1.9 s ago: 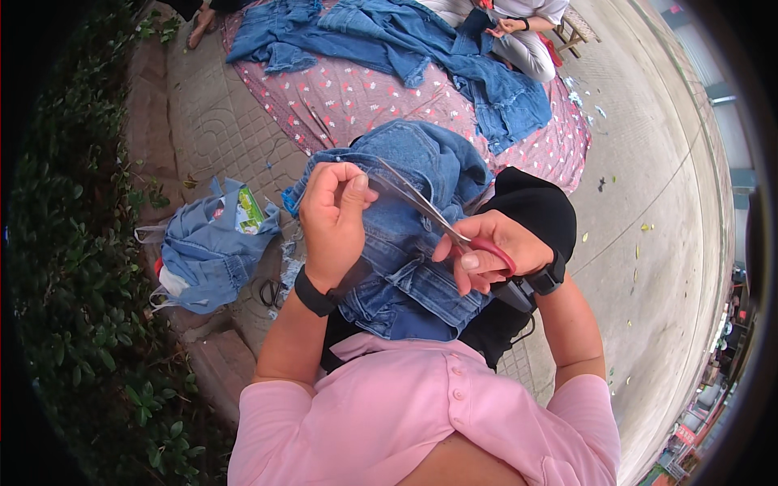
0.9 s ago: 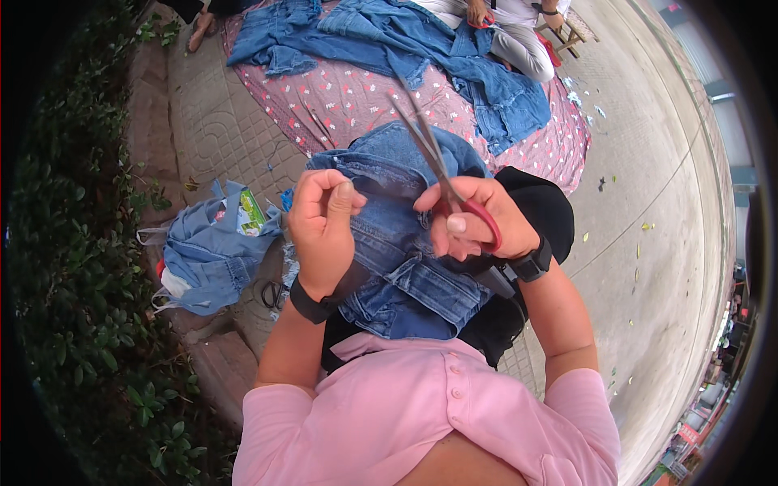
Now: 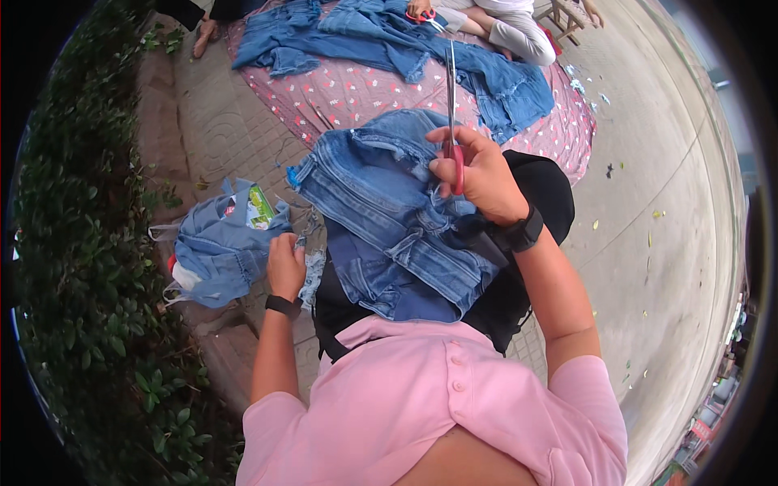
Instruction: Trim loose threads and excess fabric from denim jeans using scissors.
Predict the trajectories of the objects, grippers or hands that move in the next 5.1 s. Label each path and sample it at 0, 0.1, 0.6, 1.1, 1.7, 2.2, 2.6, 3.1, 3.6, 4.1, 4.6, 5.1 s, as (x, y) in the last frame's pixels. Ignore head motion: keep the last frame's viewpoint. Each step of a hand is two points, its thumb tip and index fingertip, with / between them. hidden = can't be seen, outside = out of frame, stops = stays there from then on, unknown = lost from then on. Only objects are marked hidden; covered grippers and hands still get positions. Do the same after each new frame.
red-handled scissors: (452, 131) (458, 132) (458, 139) (437, 174) (430, 178) (431, 178) (429, 177) (394, 158) (418, 149) (407, 154) (412, 155) (417, 154)
blue denim jeans with a blue tag: (395, 209) (399, 208) (397, 207) (396, 214) (389, 213) (386, 213) (390, 212) (388, 215) (403, 238) (397, 241) (396, 237) (404, 234)
left hand: (301, 246)/(296, 246) (301, 237)/(298, 233) (291, 212)/(289, 205) (347, 150)/(344, 149) (342, 157)/(339, 161) (337, 159)/(334, 156) (354, 156)/(347, 143) (359, 162)/(348, 138) (387, 205)/(389, 165) (376, 208)/(376, 179) (367, 195)/(372, 183) (372, 200)/(371, 182)
right hand: (434, 166)/(429, 144) (437, 166)/(433, 142) (437, 173)/(434, 147) (422, 207)/(417, 174) (417, 208)/(410, 176) (414, 212)/(410, 180) (417, 207)/(413, 179) (390, 175)/(394, 134) (421, 201)/(392, 156) (401, 202)/(379, 168) (397, 191)/(386, 173) (398, 188)/(389, 169)

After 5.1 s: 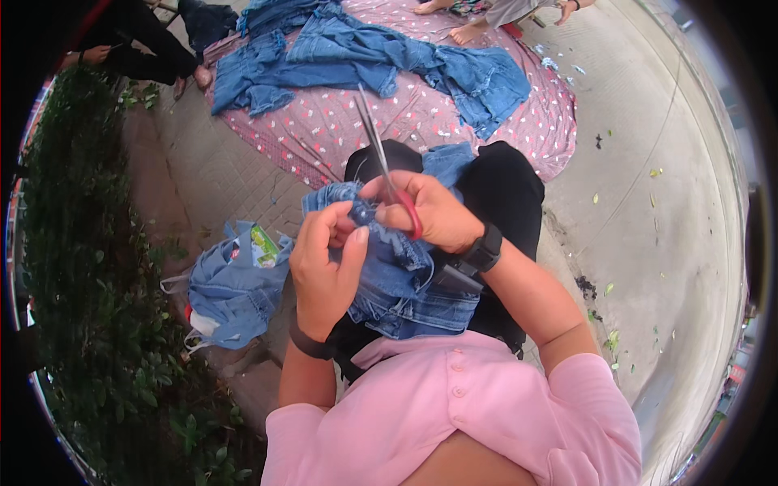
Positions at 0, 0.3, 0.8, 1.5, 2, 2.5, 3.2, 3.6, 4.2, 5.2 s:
red-handled scissors: (389, 177) (376, 187) (386, 191) (386, 188) (387, 193) (385, 197) (378, 201) (379, 203) (379, 208) (432, 271)
left hand: (355, 231)/(350, 215) (356, 233)/(346, 220) (357, 231)/(351, 230) (348, 236)/(347, 238) (345, 240)/(348, 238) (359, 245)/(346, 220) (356, 241)/(350, 237) (347, 247)/(345, 249) (354, 256)/(353, 260) (348, 239)/(353, 251)
right hand: (377, 215)/(367, 198) (366, 221)/(357, 202) (373, 230)/(363, 202) (373, 222)/(364, 197) (375, 227)/(366, 200) (373, 229)/(365, 201) (370, 232)/(361, 203) (371, 233)/(363, 205) (377, 236)/(367, 209) (446, 311)/(425, 295)

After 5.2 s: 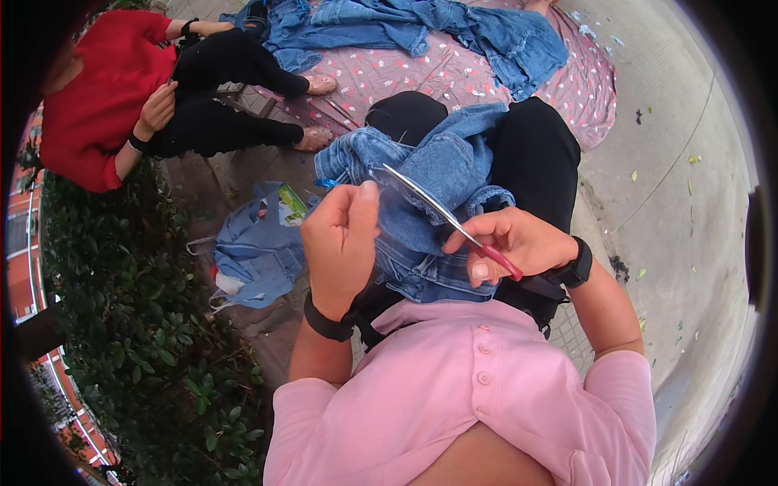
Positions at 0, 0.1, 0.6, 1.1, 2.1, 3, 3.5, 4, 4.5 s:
red-handled scissors: (459, 230) (460, 232) (458, 239) (454, 238) (421, 221) (422, 220) (469, 217) (431, 148) (430, 116)
blue denim jeans with a blue tag: (419, 213) (420, 212) (421, 208) (416, 205) (402, 200) (397, 202) stops
left hand: (368, 189)/(375, 203) (377, 184)/(378, 202) (366, 194)/(378, 204) (362, 199)/(374, 207) (366, 210)/(371, 211) (360, 226)/(367, 228) (330, 257)/(327, 256) (354, 199)/(327, 182) (371, 174)/(354, 169)
right hand: (472, 274)/(452, 255) (472, 276)/(452, 256) (482, 283)/(461, 273) (479, 276)/(457, 270) (440, 257)/(421, 248) (445, 262)/(425, 248) (495, 277)/(454, 241) (411, 181)/(413, 128) (409, 163)/(400, 131)

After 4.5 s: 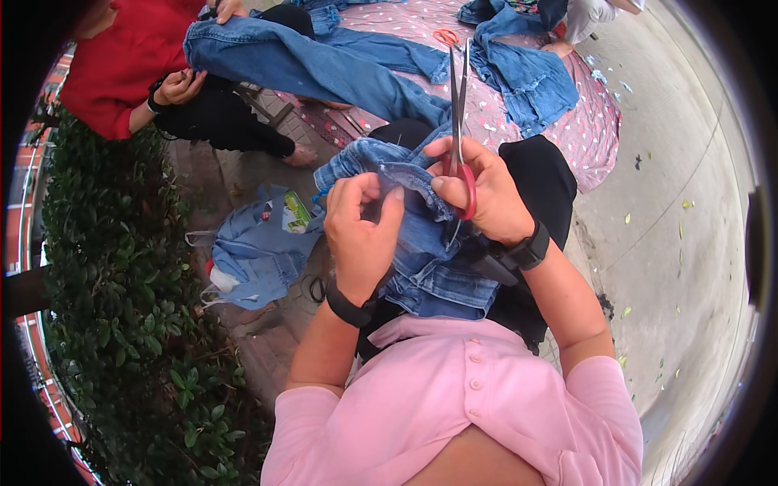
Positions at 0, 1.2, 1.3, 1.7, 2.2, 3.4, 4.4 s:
red-handled scissors: (458, 146) (456, 142) (455, 142) (451, 144) (450, 147) (475, 182) (434, 230)
left hand: (394, 192)/(379, 184) (378, 192)/(377, 191) (376, 195)/(375, 192) (388, 182)/(386, 166) (369, 185)/(367, 187) (369, 188)/(367, 191) (363, 192)/(363, 196)
right hand: (434, 186)/(428, 155) (433, 171)/(429, 150) (433, 170)/(430, 150) (431, 178)/(425, 154) (427, 181)/(423, 157) (451, 212)/(448, 180) (444, 257)/(427, 260)

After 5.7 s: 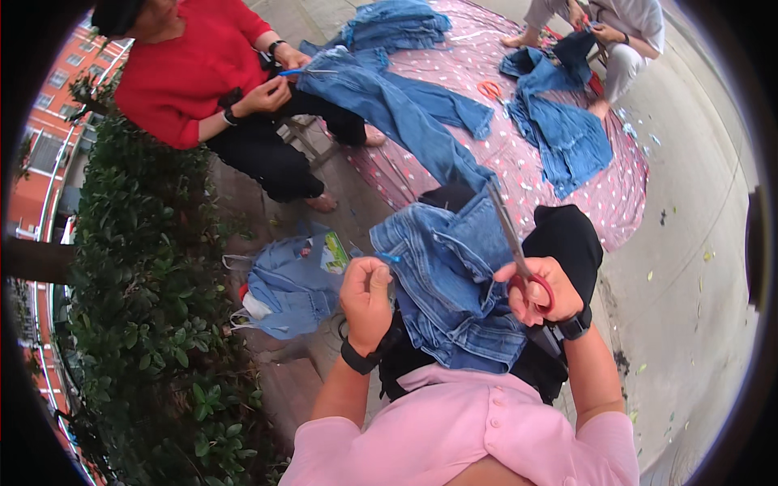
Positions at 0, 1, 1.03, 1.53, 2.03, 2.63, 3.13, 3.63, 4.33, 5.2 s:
red-handled scissors: (519, 259) (516, 248) (516, 248) (515, 250) (523, 220) (537, 222) (551, 201) (543, 191) (545, 294) (548, 294)
left hand: (383, 268)/(383, 276) (391, 288)/(391, 284) (391, 288)/(391, 284) (390, 287)/(392, 280) (372, 285)/(380, 279) (376, 284)/(381, 275) (382, 285)/(382, 273) (382, 290)/(385, 277) (392, 303)/(393, 295) (425, 314)/(435, 307)
right hand: (530, 288)/(498, 281) (517, 276)/(498, 268) (516, 276)/(499, 268) (512, 279)/(497, 268) (518, 239)/(500, 232) (548, 227)/(510, 228) (571, 206)/(530, 201) (555, 195)/(515, 194) (526, 315)/(531, 294) (528, 315)/(532, 290)

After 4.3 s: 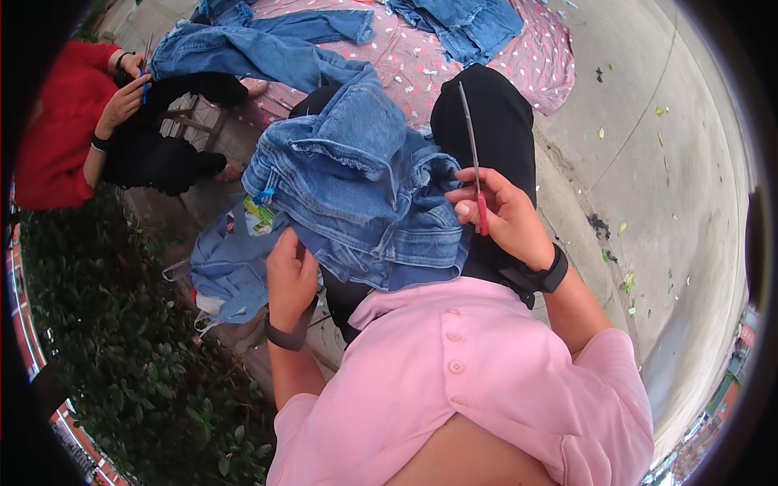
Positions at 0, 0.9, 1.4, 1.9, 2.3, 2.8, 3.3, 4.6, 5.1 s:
red-handled scissors: (477, 174) (479, 173) (481, 188) (609, 82) (587, 64) (481, 43) (455, 58) (423, 90) (430, 92)
blue denim jeans with a blue tag: (355, 188) (357, 189) (349, 168) (357, 167) (378, 103) (374, 99) (374, 104) (361, 126) (370, 136)
left hand: (312, 244)/(310, 234) (343, 242)/(353, 230) (286, 210)/(293, 181) (157, 236)/(137, 204) (246, 245)/(218, 228) (279, 226)/(275, 220) (396, 92)/(393, 88) (364, 121)/(360, 123) (325, 148)/(321, 154)
right hand: (461, 204)/(460, 179) (462, 204)/(460, 174) (459, 228)/(461, 178) (574, 108)/(559, 72) (556, 68)/(553, 59) (445, 71)/(455, 51) (426, 106)/(430, 64) (406, 122)/(409, 101) (412, 116)/(412, 102)

